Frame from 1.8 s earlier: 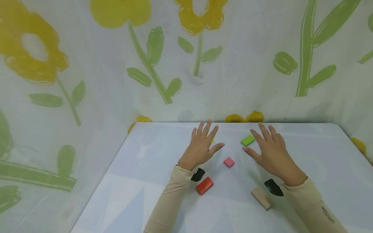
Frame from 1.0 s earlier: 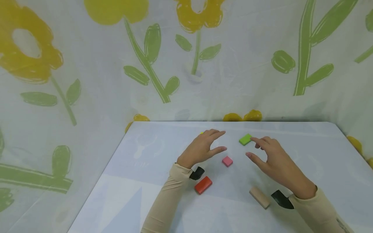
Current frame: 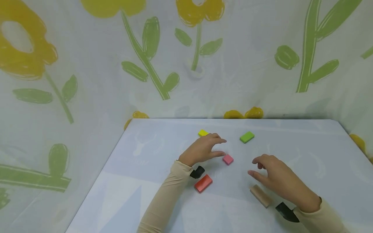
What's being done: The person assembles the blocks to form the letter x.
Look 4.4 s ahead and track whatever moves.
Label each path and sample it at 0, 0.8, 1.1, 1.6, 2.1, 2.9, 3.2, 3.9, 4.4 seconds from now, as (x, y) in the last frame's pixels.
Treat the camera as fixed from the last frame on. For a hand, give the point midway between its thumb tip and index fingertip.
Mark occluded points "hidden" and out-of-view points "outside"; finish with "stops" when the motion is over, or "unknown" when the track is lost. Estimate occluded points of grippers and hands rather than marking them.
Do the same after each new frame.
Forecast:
left hand: (224, 150) (225, 154) (226, 157) (228, 160) stops
right hand: (250, 172) (254, 186) (255, 188) (255, 191) (255, 194) stops

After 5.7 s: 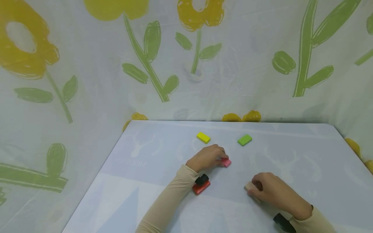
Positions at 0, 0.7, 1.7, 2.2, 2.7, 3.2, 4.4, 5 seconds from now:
plain wooden block: (254, 192) (252, 187) (249, 182) (247, 180) (244, 178) (243, 176) (238, 173) (236, 172)
right hand: (248, 191) (247, 187) (244, 182) (242, 180) (240, 178) (239, 177) (234, 173) (232, 173)

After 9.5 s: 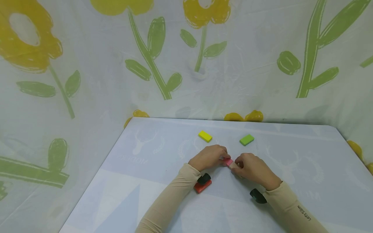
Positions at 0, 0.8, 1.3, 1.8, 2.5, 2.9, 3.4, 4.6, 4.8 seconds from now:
right hand: (233, 171) (233, 171) (233, 169) (233, 166) (235, 163) (234, 163) (234, 164) (231, 166) (231, 166)

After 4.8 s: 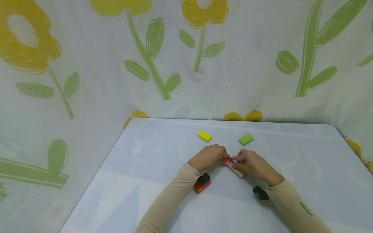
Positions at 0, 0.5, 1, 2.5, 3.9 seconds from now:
left hand: (227, 163) (227, 163) (227, 163) (224, 153) (204, 181)

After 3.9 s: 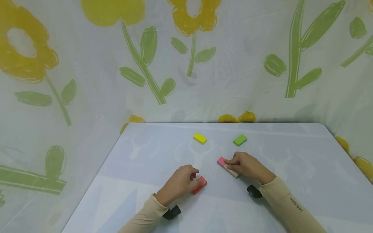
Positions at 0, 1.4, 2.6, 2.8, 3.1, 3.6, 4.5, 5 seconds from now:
red block: (199, 185) (198, 185) (203, 179) (204, 178) (206, 176) (208, 175) (211, 172) (212, 170)
left hand: (199, 181) (198, 187) (201, 182) (202, 181) (204, 180) (205, 178) (209, 175) (210, 174)

